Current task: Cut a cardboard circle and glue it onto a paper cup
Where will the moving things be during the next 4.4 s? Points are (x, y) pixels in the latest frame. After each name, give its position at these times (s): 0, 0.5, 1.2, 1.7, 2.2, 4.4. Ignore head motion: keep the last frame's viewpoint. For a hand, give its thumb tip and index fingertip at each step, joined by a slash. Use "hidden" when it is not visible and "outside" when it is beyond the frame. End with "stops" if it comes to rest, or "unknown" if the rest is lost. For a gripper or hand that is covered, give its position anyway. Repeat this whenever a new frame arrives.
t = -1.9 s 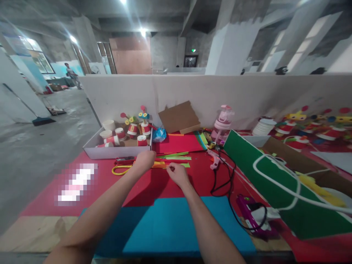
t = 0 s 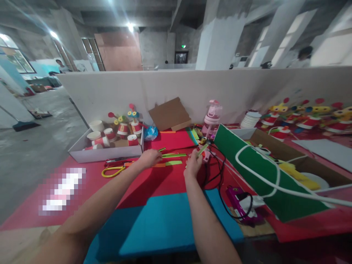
light green paper strips: (200, 152) (197, 150) (194, 151) (186, 152) (179, 153) hidden
green paper strip: (159, 151) (160, 150) (153, 152) (156, 152) (159, 144) (167, 168)
orange paper strip: (158, 166) (147, 169) (148, 178) stops
left hand: (160, 158)/(159, 158) (161, 161)/(161, 160) (140, 152)/(141, 152) (152, 150)/(152, 151) (151, 151)/(151, 152) (164, 155)/(160, 156)
right hand: (197, 150)/(193, 152) (194, 151)/(188, 152) (191, 150)/(186, 152) unknown

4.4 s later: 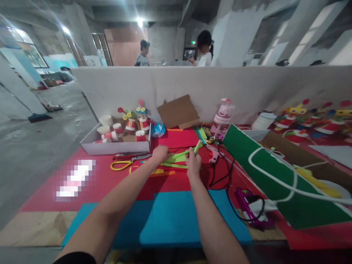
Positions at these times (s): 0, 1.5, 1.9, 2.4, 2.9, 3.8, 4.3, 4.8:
light green paper strips: hidden (167, 169) (162, 167) (167, 159) (165, 161) (165, 160) (164, 158) (167, 157)
green paper strip: (174, 166) hidden hidden (165, 167) hidden hidden hidden hidden
orange paper strip: (157, 174) (157, 174) (157, 174) (149, 179) (151, 176) stops
left hand: (171, 153)/(167, 153) (150, 178)/(153, 167) (144, 161)/(144, 161) (150, 166)/(152, 163) (149, 165)/(154, 159) (150, 160)/(152, 161) (159, 150)/(164, 149) (165, 109)/(165, 104)

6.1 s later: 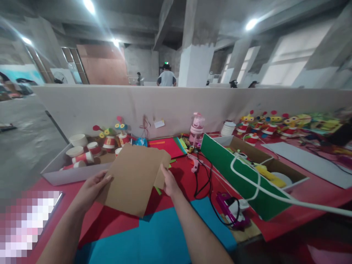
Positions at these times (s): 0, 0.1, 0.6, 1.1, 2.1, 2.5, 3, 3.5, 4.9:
brown cardboard sheet: (135, 177) (136, 177) (138, 178) (130, 181) (115, 194) (115, 252) outside (156, 225) (134, 229)
left hand: (114, 177)/(116, 169) (114, 176)/(117, 169) (117, 176)/(120, 169) (115, 180)/(117, 175) (109, 225)/(115, 204) (98, 252)/(96, 234) outside/(96, 234) (123, 227)/(125, 216) (98, 201)/(107, 189)
right hand: (163, 163)/(157, 163) (163, 164)/(159, 163) (165, 163)/(162, 163) (152, 176)/(151, 179) (140, 207)/(141, 200) (161, 255)/(159, 260) outside (193, 207)/(191, 211) (133, 258)/(134, 216)

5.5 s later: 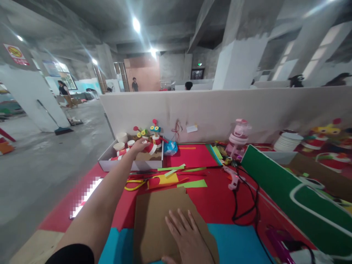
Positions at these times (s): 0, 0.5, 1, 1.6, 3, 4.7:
red and white paper cup: (150, 147) (130, 174) (132, 176) (159, 228) (163, 227) (162, 221)
left hand: (152, 143)/(150, 141) (126, 163)/(132, 162) (132, 168)/(131, 159) (163, 231)/(165, 209) (139, 194)/(143, 192) (167, 239)/(159, 206)
right hand: (166, 259)/(164, 218) (174, 254)/(173, 217) (189, 235)/(184, 231) (191, 233)/(189, 236) (160, 240)/(162, 210) (208, 214)/(188, 223)

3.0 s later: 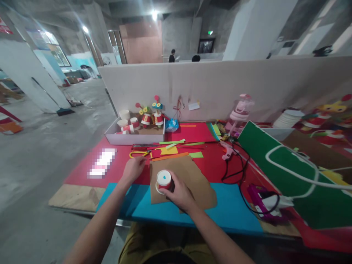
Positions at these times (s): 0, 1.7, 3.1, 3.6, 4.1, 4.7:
red and white paper cup: (164, 182) (163, 179) (157, 189) hidden hidden (160, 187)
white pen: hidden (190, 187) (177, 187) (170, 182) (119, 176) (121, 185)
left hand: (144, 160)/(147, 159) (167, 189)/(161, 168) (146, 185)/(152, 175) (170, 200)/(176, 198) (121, 185)/(121, 179) (119, 181)/(122, 182)
right hand: (161, 189)/(164, 170) (201, 171)/(185, 178) (163, 192)/(167, 175) unknown

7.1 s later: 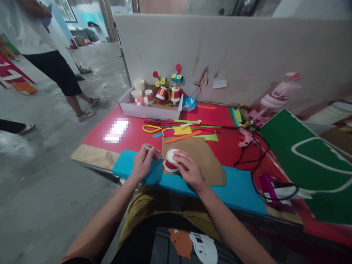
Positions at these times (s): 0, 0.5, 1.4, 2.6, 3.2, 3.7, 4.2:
white pen: (153, 152) (152, 166) (156, 181) (168, 191) (168, 189) (154, 178) (169, 131)
left hand: (154, 148)/(157, 152) (153, 165)/(158, 164) (158, 181)/(164, 175) (171, 196)/(177, 189) (169, 192)/(177, 185) (158, 179)/(165, 175) (172, 131)/(174, 131)

